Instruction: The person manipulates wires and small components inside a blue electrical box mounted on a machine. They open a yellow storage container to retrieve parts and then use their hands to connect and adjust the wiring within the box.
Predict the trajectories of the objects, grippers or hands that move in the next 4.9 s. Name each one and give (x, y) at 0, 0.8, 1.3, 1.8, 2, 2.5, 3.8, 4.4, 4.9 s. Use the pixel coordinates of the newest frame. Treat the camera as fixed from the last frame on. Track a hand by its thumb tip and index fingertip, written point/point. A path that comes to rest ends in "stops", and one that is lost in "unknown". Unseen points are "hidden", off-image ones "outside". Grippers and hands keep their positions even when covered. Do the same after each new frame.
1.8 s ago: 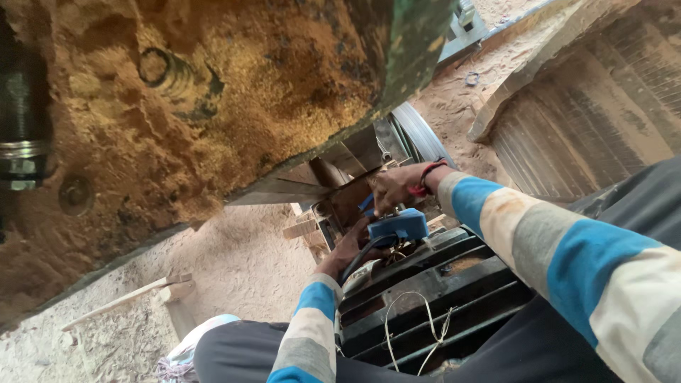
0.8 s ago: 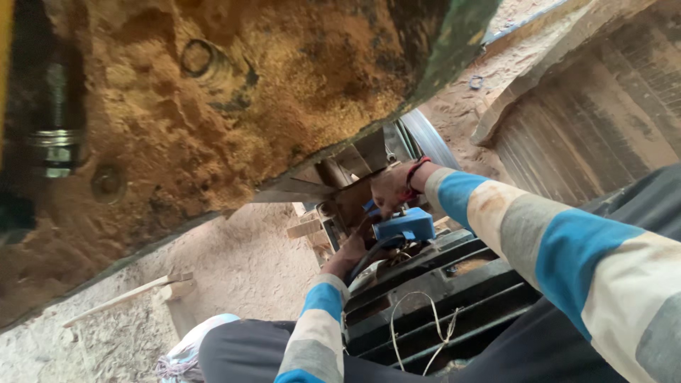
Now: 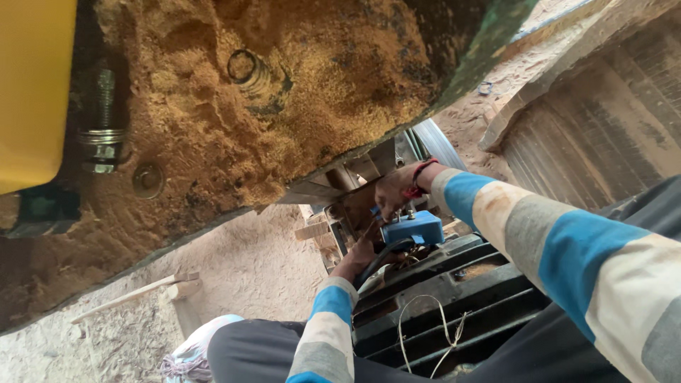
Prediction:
long thin metal bolt: hidden hidden hidden (411, 188) (411, 201) (415, 211) (400, 227) (404, 222) (394, 226)
left hand: (400, 261)/(385, 219) (401, 261)/(381, 216) (402, 264)/(390, 222) (351, 229)/(354, 223) (414, 242)/(408, 233) (396, 244)/(386, 233) (390, 237)/(386, 227) (384, 235)/(381, 226) (384, 239)/(379, 231)
right hand: (397, 221)/(397, 217) (393, 223)/(398, 221) (390, 210)/(391, 206) (425, 193)/(414, 202) (417, 220)/(397, 218) (419, 219)/(404, 221) (410, 220)/(402, 219) (407, 230)/(395, 218) (406, 219)/(394, 219)

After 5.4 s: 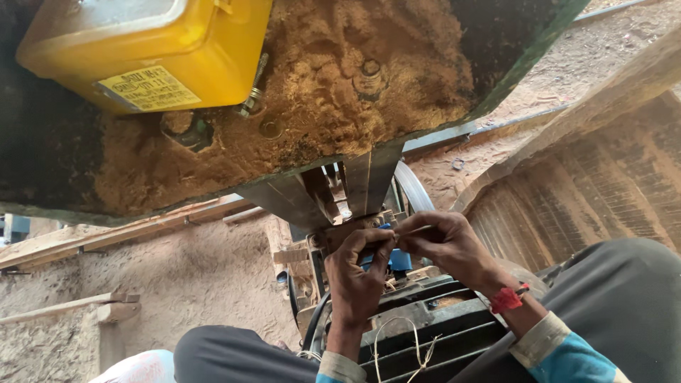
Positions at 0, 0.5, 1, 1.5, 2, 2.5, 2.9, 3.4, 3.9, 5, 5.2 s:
right hand: (405, 238)/(396, 236) (409, 234)/(396, 230) (400, 239)/(394, 228) (405, 229)/(390, 222) (412, 223)/(402, 223) (410, 232)/(393, 224) (411, 246)/(391, 218) (411, 250)/(391, 215) (409, 242)/(389, 215) (413, 249)/(390, 214) (417, 237)/(394, 214)

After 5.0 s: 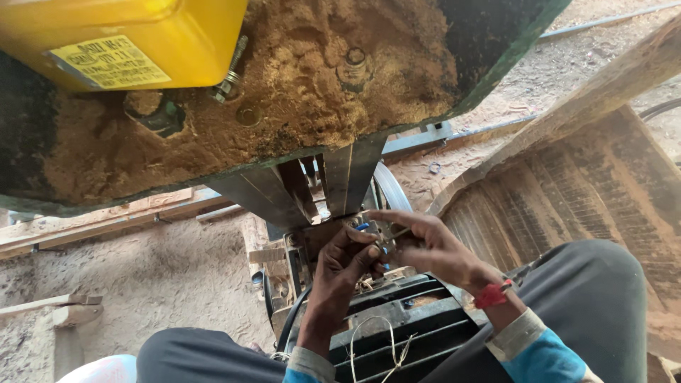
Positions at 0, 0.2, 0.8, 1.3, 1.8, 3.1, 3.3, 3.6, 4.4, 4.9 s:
long thin metal bolt: (395, 237) (390, 242) (395, 238) (390, 244) (374, 236) (392, 233) (394, 235) (393, 240) (389, 246) (394, 240)
left hand: (375, 249)/(377, 245) (375, 249)/(378, 244) (378, 249)/(379, 244) (382, 251)/(373, 242) (366, 243)/(355, 237) (379, 249)/(363, 251) (377, 252)/(363, 252) (380, 252)/(367, 252) (383, 252)/(375, 245) (381, 250)/(374, 246)
right hand: (393, 251)/(371, 217) (397, 239)/(375, 217) (398, 242)/(375, 220) (402, 238)/(376, 224) (386, 242)/(389, 197) (392, 242)/(378, 220) (395, 240)/(378, 222) (397, 235)/(380, 222) (398, 240)/(395, 245) (403, 247)/(386, 222)

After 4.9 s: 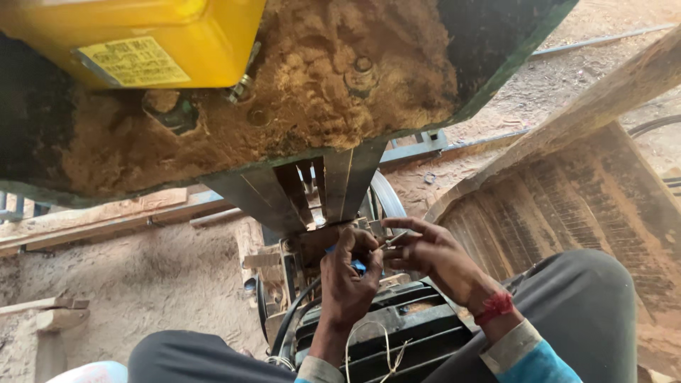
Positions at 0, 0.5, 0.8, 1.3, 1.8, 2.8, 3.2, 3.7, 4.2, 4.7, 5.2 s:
right hand: (401, 248)/(384, 222) (400, 241)/(387, 244) (395, 252)/(383, 241) (402, 249)/(384, 239) (403, 249)/(379, 239) (401, 237)/(393, 243) (401, 240)/(393, 237) (400, 237)/(387, 237) stops

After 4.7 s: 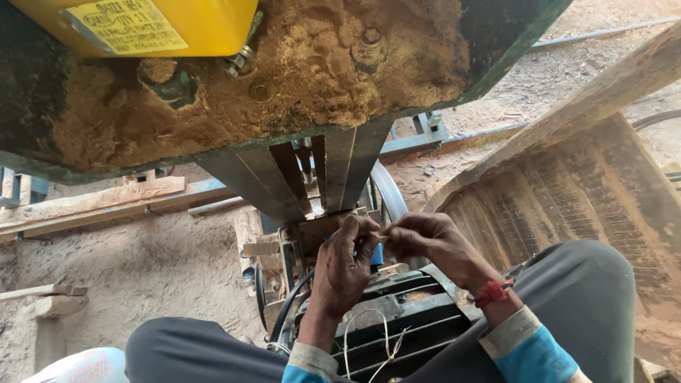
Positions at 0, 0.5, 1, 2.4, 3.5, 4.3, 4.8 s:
left hand: (376, 235)/(372, 227) (375, 234)/(369, 225) (367, 234)/(365, 225) (362, 231)/(358, 220) stops

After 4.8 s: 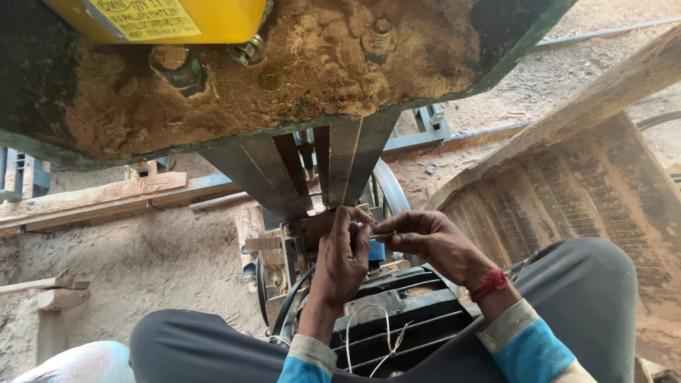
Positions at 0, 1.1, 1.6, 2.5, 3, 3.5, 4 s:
long thin metal bolt: (381, 236) (383, 224) (377, 225) (367, 224) (377, 240) (381, 239) (387, 240)
left hand: (367, 229)/(364, 219) (369, 231)/(360, 215) (375, 232)/(372, 216) (378, 229)/(382, 222) (390, 251)/(394, 260) (374, 240)/(384, 249) (375, 237)/(387, 237)
right hand: (398, 232)/(382, 227) (408, 219)/(396, 219) (402, 222)/(391, 224) (396, 224)/(387, 227) (385, 235)/(380, 239) (393, 230)/(392, 236) (382, 248)/(387, 237)

